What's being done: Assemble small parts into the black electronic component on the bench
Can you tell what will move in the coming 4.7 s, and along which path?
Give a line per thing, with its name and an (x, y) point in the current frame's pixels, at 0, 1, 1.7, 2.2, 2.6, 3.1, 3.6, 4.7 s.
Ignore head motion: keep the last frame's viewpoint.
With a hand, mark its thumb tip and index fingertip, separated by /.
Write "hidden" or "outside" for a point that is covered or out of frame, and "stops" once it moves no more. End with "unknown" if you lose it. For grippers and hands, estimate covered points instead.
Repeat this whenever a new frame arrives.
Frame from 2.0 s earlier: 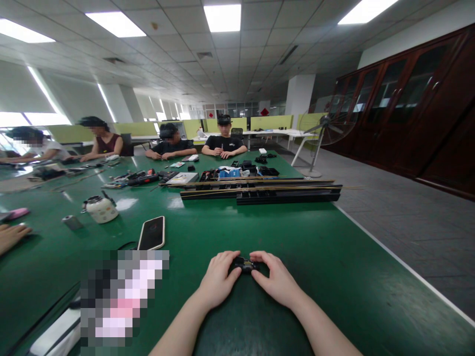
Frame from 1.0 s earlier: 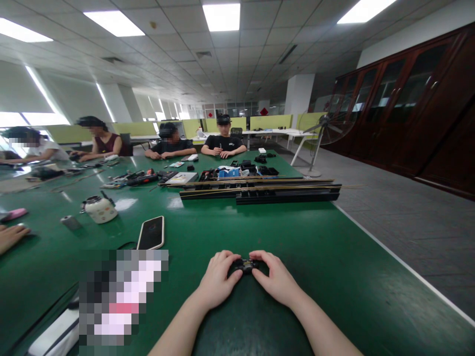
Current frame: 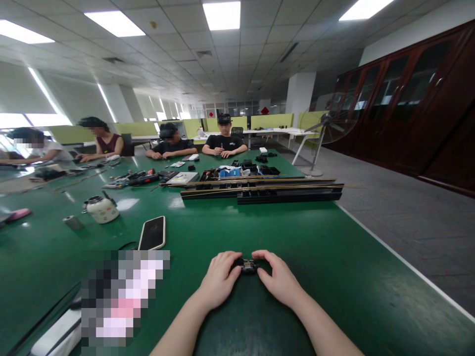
small gray metallic part: (249, 266) (248, 267) (248, 267) (248, 268) (248, 268) (249, 268) (250, 270) (259, 254)
left hand: (238, 268)/(243, 257) (240, 276)/(244, 259) stops
right hand: (261, 270)/(252, 256) (260, 260)/(252, 256) (260, 260)/(252, 256) (260, 259)/(253, 256) (260, 256)/(253, 254) (255, 261)/(249, 255) (251, 277)/(247, 269) (257, 258)/(257, 254)

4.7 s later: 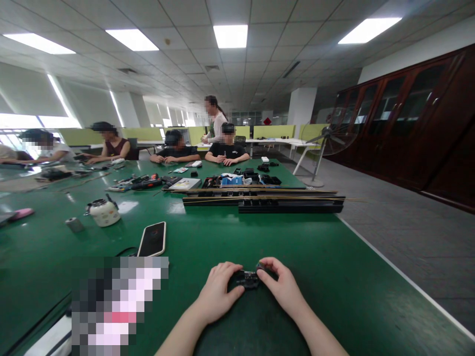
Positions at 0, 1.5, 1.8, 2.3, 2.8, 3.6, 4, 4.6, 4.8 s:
small gray metallic part: (260, 266) (267, 258) stops
right hand: (258, 270)/(258, 265) (267, 260)/(268, 257) stops

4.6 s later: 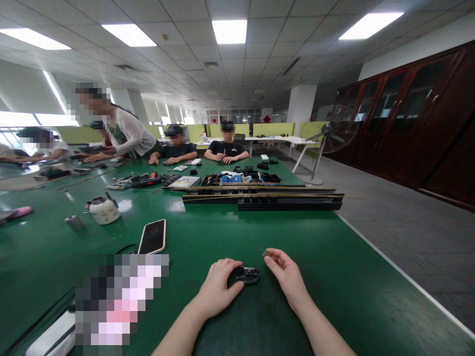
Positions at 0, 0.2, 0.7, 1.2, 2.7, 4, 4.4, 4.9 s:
small gray metallic part: (266, 253) (265, 254) (264, 255) (256, 263) (249, 276) stops
right hand: (266, 256)/(266, 252) (265, 257)/(266, 252) (263, 259)/(264, 254) (257, 268)/(256, 261) (250, 285)/(247, 277) (254, 285)/(249, 268) (257, 283)/(250, 267) (258, 283)/(250, 268)

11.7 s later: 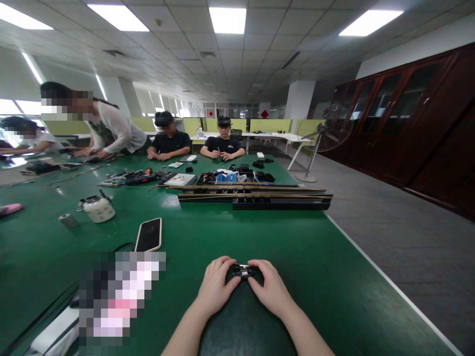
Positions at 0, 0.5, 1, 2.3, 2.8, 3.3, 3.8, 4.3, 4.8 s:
small gray metallic part: (244, 273) (244, 273) (244, 273) (246, 272) (255, 264) (261, 259) stops
right hand: (253, 278)/(248, 265) (252, 276)/(248, 264) (252, 276)/(248, 264) (250, 277)/(247, 270) (257, 268)/(256, 261) (260, 262)/(261, 258) (263, 259)/(264, 256) stops

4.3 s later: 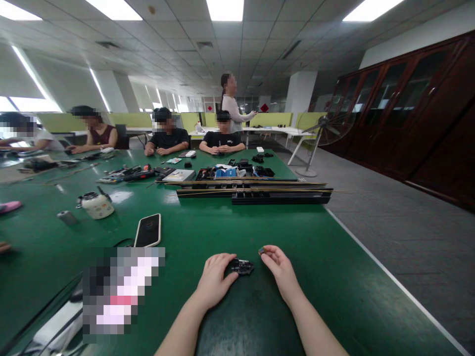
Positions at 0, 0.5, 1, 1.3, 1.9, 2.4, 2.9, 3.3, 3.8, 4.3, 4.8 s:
small gray metallic part: (261, 251) (261, 251) (261, 251) (262, 250) (262, 250) (261, 251) (259, 251) (258, 251) (254, 254) (244, 266) (244, 270)
right hand: (261, 254)/(263, 250) (262, 253)/(263, 250) (262, 253)/(263, 249) (262, 253)/(263, 249) (262, 252)/(263, 249) (262, 252)/(262, 248) (261, 253)/(261, 248) (259, 254)/(259, 249) (255, 259)/(255, 252) (247, 272)/(244, 264) (247, 276)/(243, 269)

